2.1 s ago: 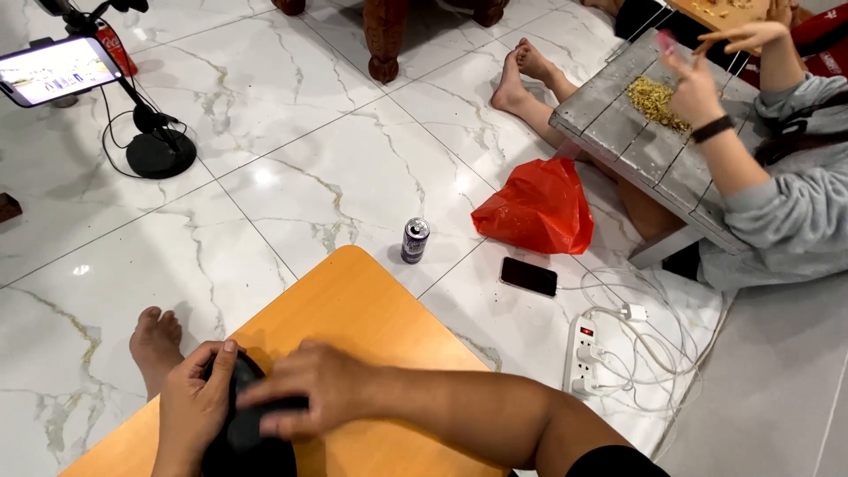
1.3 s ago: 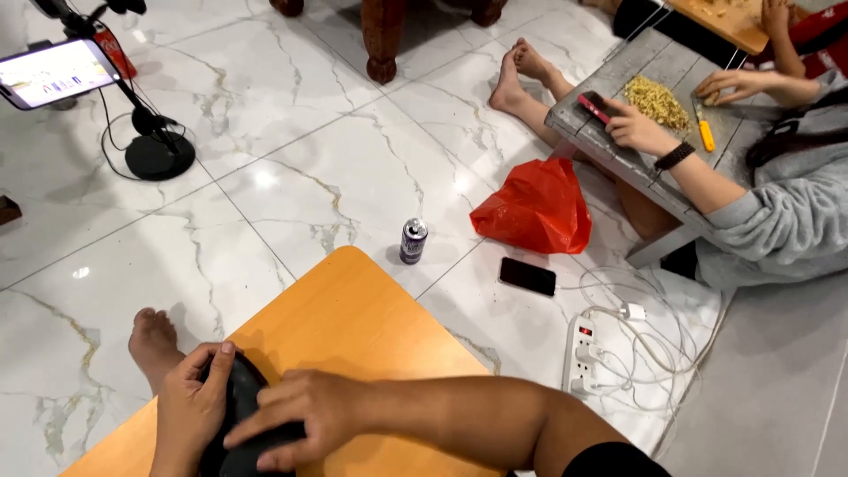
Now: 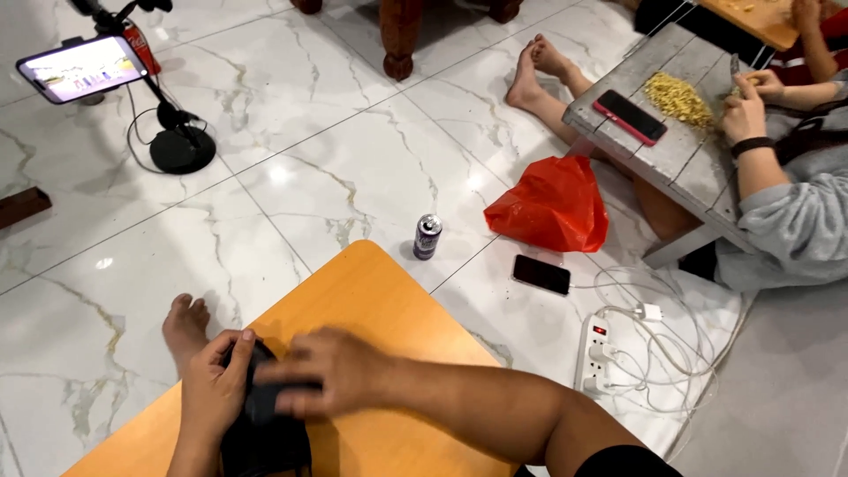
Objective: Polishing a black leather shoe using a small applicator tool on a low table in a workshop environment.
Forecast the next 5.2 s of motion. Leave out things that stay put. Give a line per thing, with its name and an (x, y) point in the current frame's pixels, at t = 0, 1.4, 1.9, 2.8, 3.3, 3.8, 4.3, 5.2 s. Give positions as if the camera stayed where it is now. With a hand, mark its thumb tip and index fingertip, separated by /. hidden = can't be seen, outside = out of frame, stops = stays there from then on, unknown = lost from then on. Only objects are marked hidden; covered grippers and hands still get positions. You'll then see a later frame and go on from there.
black leather shoe: (262, 435) (266, 451) (248, 417) (245, 447) (255, 459) (253, 453) (251, 446) (249, 458)
small black polish applicator brush: (278, 397) (264, 434) (276, 388) (275, 427) (264, 413) (270, 408) (267, 448) (276, 364)
left hand: (248, 333)/(260, 348) (246, 345)/(257, 343) (238, 339)/(244, 358) (227, 343)/(236, 365) (239, 340)/(246, 352) (239, 336)/(239, 367) (241, 332)/(243, 361) (226, 336)/(238, 352)
right hand: (281, 405)/(257, 378) (263, 448)/(234, 419) (280, 377)/(252, 373) (280, 422)/(254, 416) (269, 406)/(242, 400) (269, 399)/(247, 399) (271, 443)/(241, 431) (277, 361)/(262, 345)

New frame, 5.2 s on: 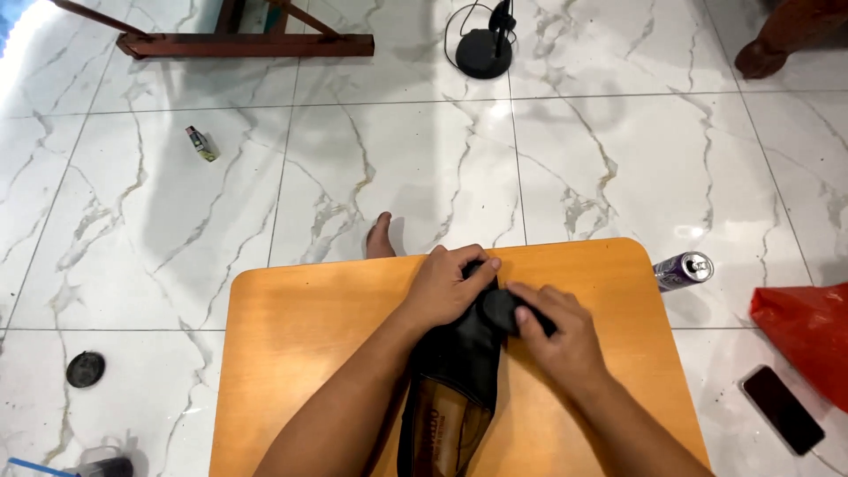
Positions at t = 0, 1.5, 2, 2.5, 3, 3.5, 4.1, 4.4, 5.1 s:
small black polish applicator brush: (514, 313) (479, 381) (501, 337) (489, 357) (496, 352) (495, 345) (514, 321) (510, 328) (509, 327)
right hand: (519, 312)/(510, 286) (485, 378)/(468, 348) (508, 334)/(494, 311) (495, 356)/(481, 328) (501, 351)/(484, 326) (503, 346)/(489, 318) (521, 324)/(509, 296) (513, 330)/(501, 302) (513, 327)/(502, 300)

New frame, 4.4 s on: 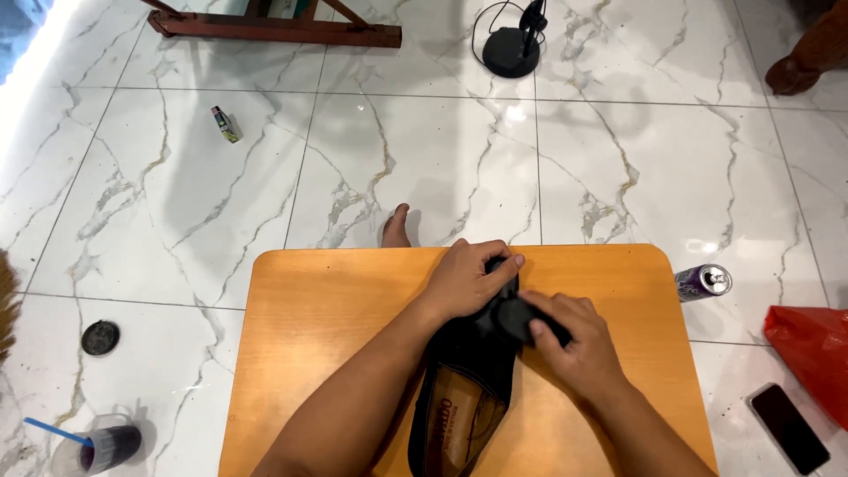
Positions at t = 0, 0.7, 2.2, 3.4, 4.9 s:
small black polish applicator brush: (530, 322) (529, 320) (500, 368) (509, 360) (513, 337)
right hand: (533, 323)/(522, 296) (533, 321)/(523, 294) (489, 375)/(490, 337) (491, 367)/(493, 332) (508, 347)/(510, 306)

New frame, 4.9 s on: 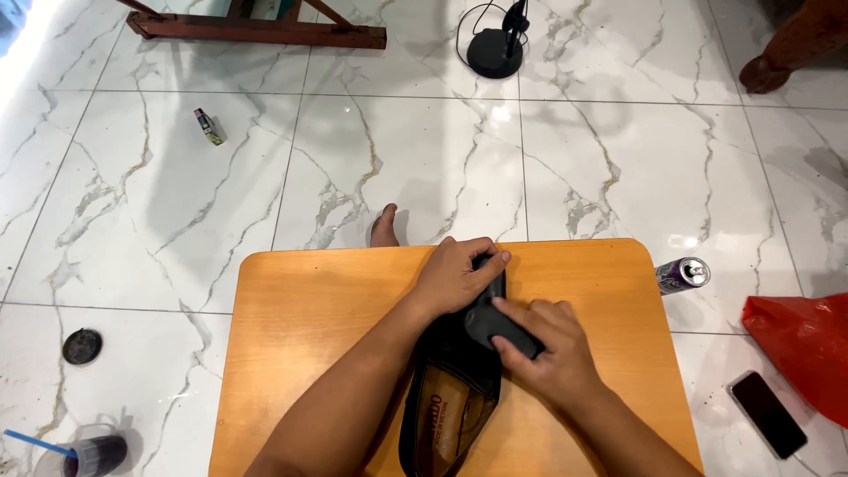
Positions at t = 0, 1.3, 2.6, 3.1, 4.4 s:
black leather shoe: (453, 364) (453, 364) (454, 364) (454, 365) (480, 301)
small black polish applicator brush: (501, 331) (489, 370) (494, 347) (483, 356) (535, 318)
left hand: (507, 253)/(496, 272) (506, 252)/(495, 273) (507, 253)/(494, 272) (510, 254)/(497, 273) (465, 233)/(479, 252)
right hand: (496, 341)/(498, 301) (477, 378)/(471, 354) (485, 348)/(481, 326) (488, 355)/(478, 330) (536, 337)/(527, 288)

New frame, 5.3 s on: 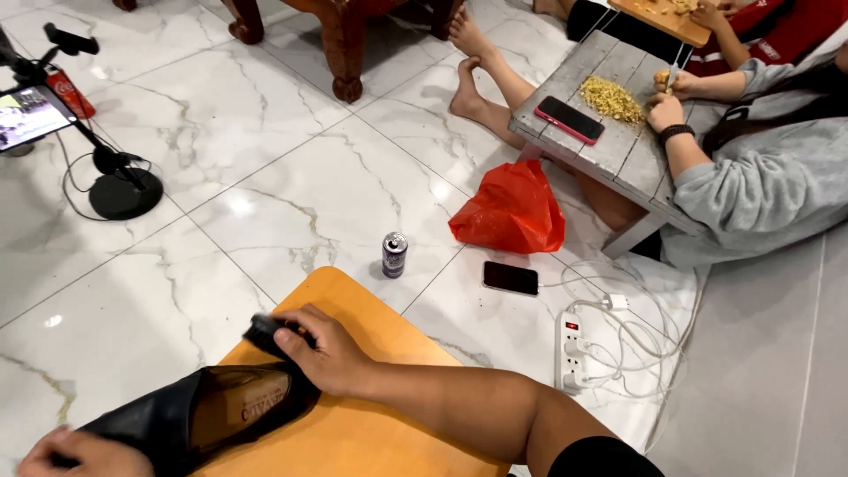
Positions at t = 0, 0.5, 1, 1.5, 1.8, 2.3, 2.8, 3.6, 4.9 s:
black leather shoe: (192, 419) (227, 419) (205, 439) (183, 432) (177, 415) (197, 425) (221, 435) (276, 460) (224, 443)
small black polish applicator brush: (276, 335) (256, 367) (235, 381) (241, 369) (264, 332) (276, 314) (276, 323) (241, 363) (238, 445)
left hand: (75, 421)/(67, 428) (190, 430)/(226, 370) (170, 445)/(212, 394) (141, 419)/(170, 403) (159, 395)/(152, 392) (212, 406)/(169, 394) (239, 409)/(200, 431) (216, 402)/(201, 436) (215, 401)/(221, 379)
right hand: (281, 332)/(271, 318) (265, 369)/(243, 356) (242, 369)/(225, 362) (255, 358)/(231, 348) (277, 338)/(266, 301) (277, 323)/(275, 285) (275, 330)/(275, 296) (254, 374)/(235, 339) (251, 462)/(227, 462)

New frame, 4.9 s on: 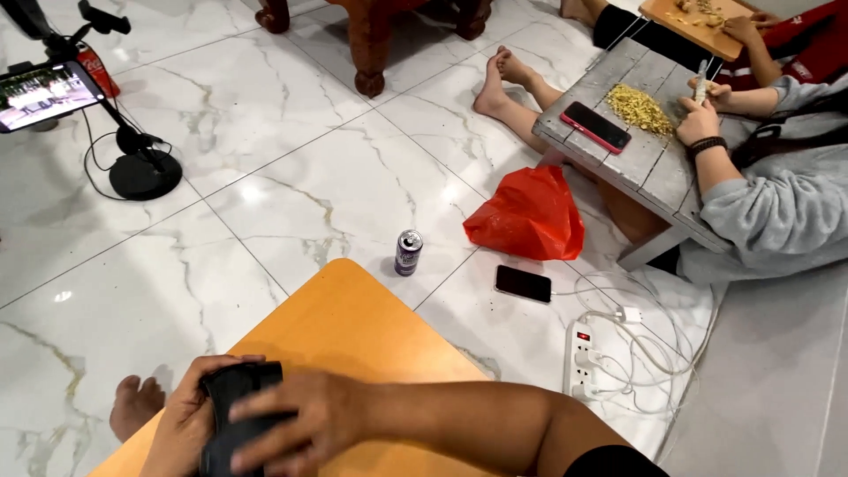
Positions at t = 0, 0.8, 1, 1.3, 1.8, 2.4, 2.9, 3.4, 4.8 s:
black leather shoe: (241, 431) (243, 427) (237, 463) outside outside outside outside outside outside
small black polish applicator brush: (258, 435) (257, 455) (276, 359) outside outside (251, 409) outside (267, 408) outside
left hand: (234, 388)/(241, 366) (229, 386)/(243, 371) (239, 389)/(243, 364) (210, 413)/(236, 368) (203, 400)/(230, 368) (204, 397)/(229, 366) (207, 383)/(217, 363) (173, 395)/(173, 365) (176, 387)/(163, 363)
right hand: (270, 453)/(247, 450) (283, 476)/(256, 460) (280, 400)/(255, 377) outside outside (273, 449)/(251, 430) outside (270, 431)/(270, 392) outside

